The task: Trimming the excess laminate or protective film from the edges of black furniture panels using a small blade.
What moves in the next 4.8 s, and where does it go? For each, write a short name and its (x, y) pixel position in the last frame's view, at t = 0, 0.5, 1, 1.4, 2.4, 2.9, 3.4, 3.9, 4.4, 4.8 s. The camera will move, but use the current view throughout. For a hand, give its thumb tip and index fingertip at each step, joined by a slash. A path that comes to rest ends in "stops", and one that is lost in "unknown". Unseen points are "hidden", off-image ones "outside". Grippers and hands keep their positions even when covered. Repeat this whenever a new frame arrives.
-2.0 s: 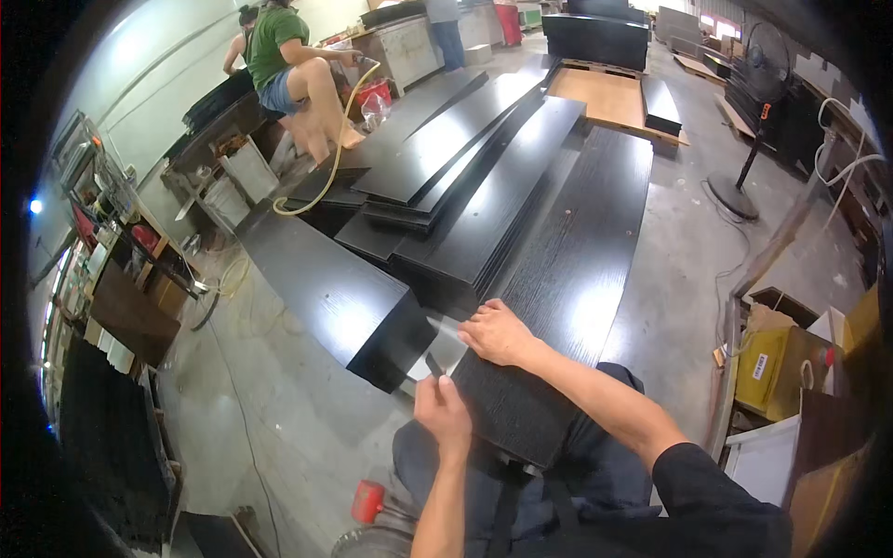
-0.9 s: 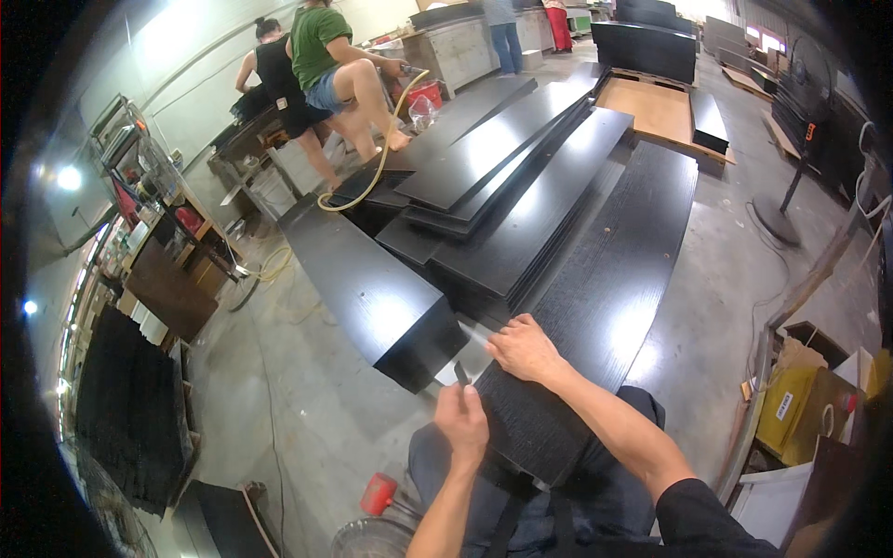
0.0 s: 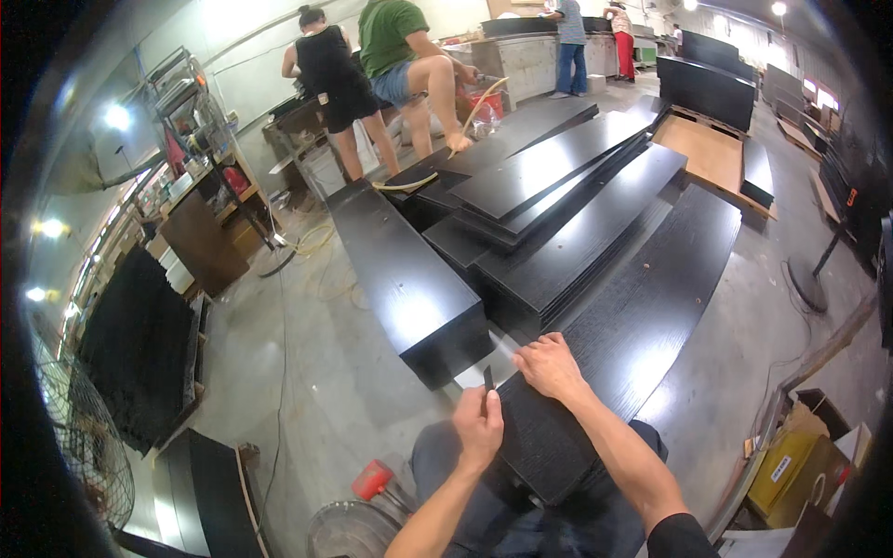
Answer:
small dark metal blade: (488, 379) (481, 380) (473, 375) (449, 412) (489, 432) stops
left hand: (493, 392)/(491, 390) (487, 391)/(484, 383) (475, 388)/(478, 381) (450, 415)/(454, 411) (484, 442)/(488, 434) stops

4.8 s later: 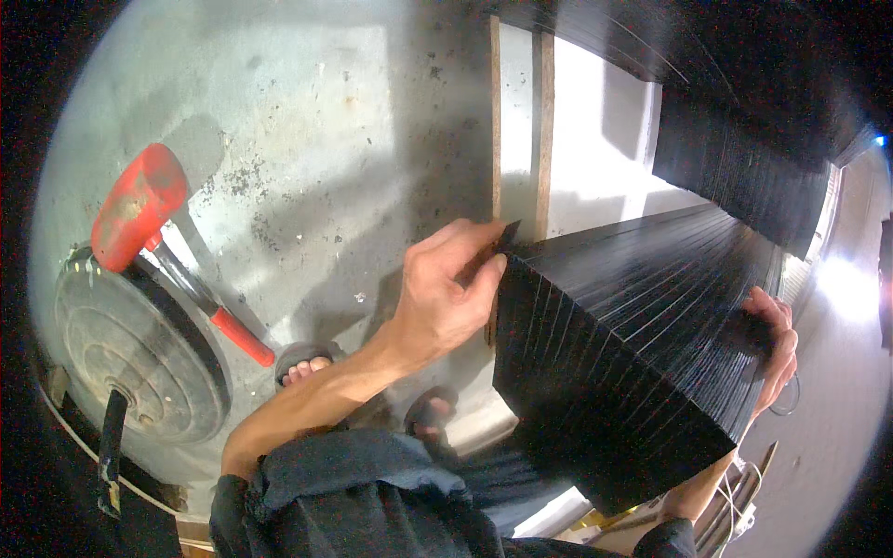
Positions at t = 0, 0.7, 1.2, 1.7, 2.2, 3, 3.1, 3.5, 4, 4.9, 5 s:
small dark metal blade: (505, 239) (525, 267) (520, 263) (591, 308) (743, 421) (698, 367) (712, 390) (704, 379) (742, 424) (718, 382) (675, 353)
left hand: (498, 260)/(502, 229) (521, 290)/(527, 256) (513, 286)/(516, 254) (569, 327)/(596, 282) (713, 440)/(766, 389) (681, 393)/(704, 353) (686, 413)/(713, 370) (676, 398)/(706, 361) (720, 439)/(752, 400) (687, 405)/(697, 394) (649, 373)/(677, 344)
right hand: (757, 330)/(764, 295) (764, 332)/(765, 296) (757, 328)/(769, 297) (771, 332)/(752, 292) (783, 328)/(755, 291) (784, 327)/(758, 292) (785, 329)/(756, 295) stops

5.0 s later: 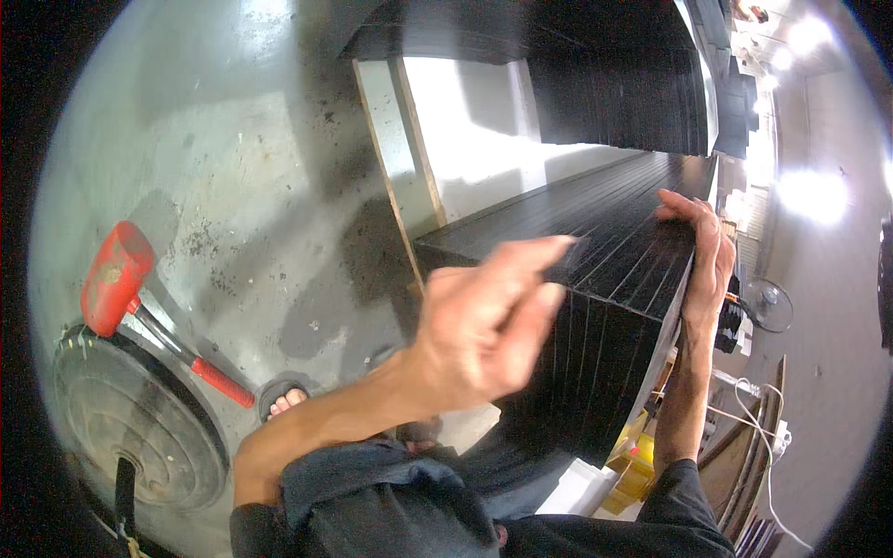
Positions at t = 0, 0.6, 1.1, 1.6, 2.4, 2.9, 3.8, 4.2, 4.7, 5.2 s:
small dark metal blade: (562, 264) (490, 242) (518, 242) (522, 241) (411, 236) (412, 234) (411, 233) (409, 232) (410, 229) (407, 237)
left hand: (547, 292)/(558, 254) (487, 267)/(491, 224) (509, 268)/(517, 217) (508, 261)/(515, 217) (405, 253)/(405, 224) (404, 252)/(401, 234) stops

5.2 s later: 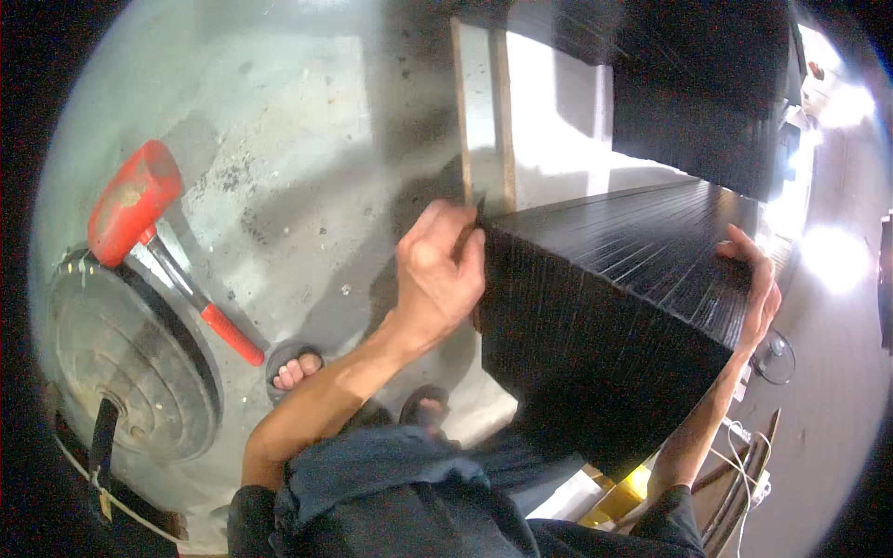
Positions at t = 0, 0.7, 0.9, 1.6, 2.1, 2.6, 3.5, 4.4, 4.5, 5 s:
small dark metal blade: (477, 213) (780, 317) (717, 279) (773, 323) (727, 284) (751, 305) (683, 278) (380, 273) stops
left hand: (477, 228)/(476, 210) (731, 323)/(739, 305) (674, 292)/(679, 277) (715, 333)/(717, 323) (674, 292)/(671, 300) (691, 312)/(694, 317) (651, 293)/(638, 288) (578, 309)/(601, 216) (665, 379)/(716, 286) (638, 316)/(655, 265)
right hand: (765, 262)/(737, 232) (769, 263)/(733, 234) (769, 263)/(733, 234) (764, 262)/(734, 234) (763, 262)/(732, 238) (765, 259)/(732, 232) (766, 262)/(732, 234) (742, 252)/(721, 236) (737, 250)/(718, 229) (745, 250)/(721, 227)

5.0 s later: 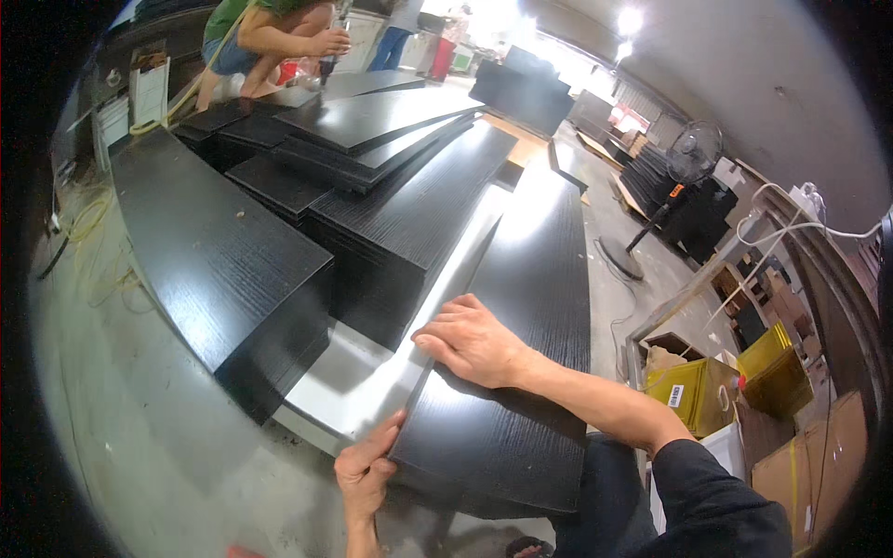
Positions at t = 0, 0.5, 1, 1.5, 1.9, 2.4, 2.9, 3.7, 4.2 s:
small dark metal blade: (341, 535) (341, 535) (341, 535) (341, 535) (341, 535) (341, 535) (341, 537) (325, 548) outside
left hand: (398, 467)/(395, 430) (388, 469)/(382, 447) (374, 475)/(371, 465) (380, 464)/(381, 463) (378, 479)/(377, 471) (373, 527)/(355, 518) (362, 540)/(353, 532) (326, 504)/(327, 498) (309, 532)/(308, 525)
right hand: (425, 339)/(422, 339) (424, 340)/(420, 341) (426, 338)/(421, 338) (443, 332)/(437, 331) (430, 325)/(426, 326) (430, 321)/(429, 321) (430, 323)/(428, 321) (430, 325)/(424, 325) (357, 392)/(358, 375)

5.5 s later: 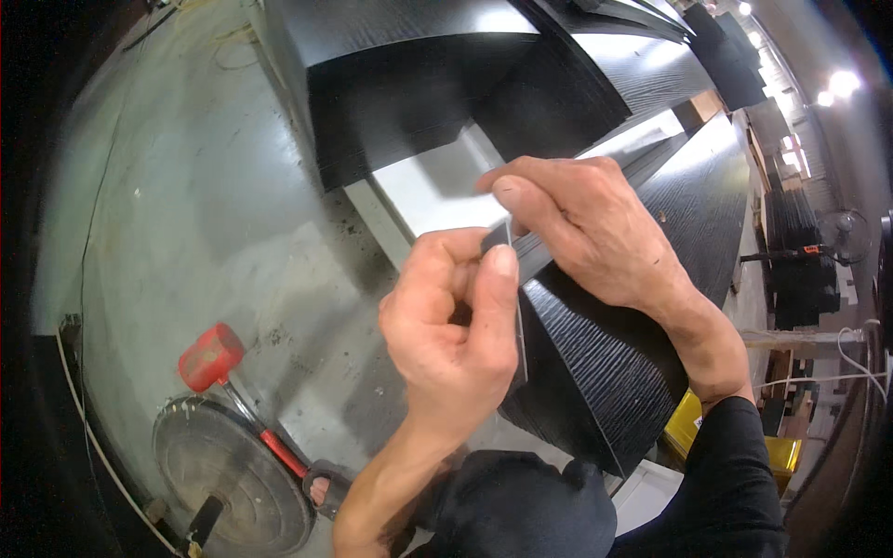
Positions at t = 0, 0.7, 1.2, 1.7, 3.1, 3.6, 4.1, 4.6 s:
small dark metal blade: (502, 246) (497, 252) (495, 251) (525, 246) (359, 281) (372, 286) hidden hidden
left hand: (495, 255)/(493, 253) (503, 260)/(499, 265) (506, 261)/(501, 256) (517, 265)/(511, 257) (420, 314)/(421, 302) (425, 321)/(425, 307) (438, 322)/(433, 309) (439, 319)/(436, 299)
right hand: (503, 192)/(519, 205) (505, 190)/(528, 209) (508, 189)/(515, 200) (513, 181)/(499, 179) (542, 177)/(576, 166) (548, 181)/(580, 166) (548, 179)/(592, 159) (541, 179)/(578, 163)

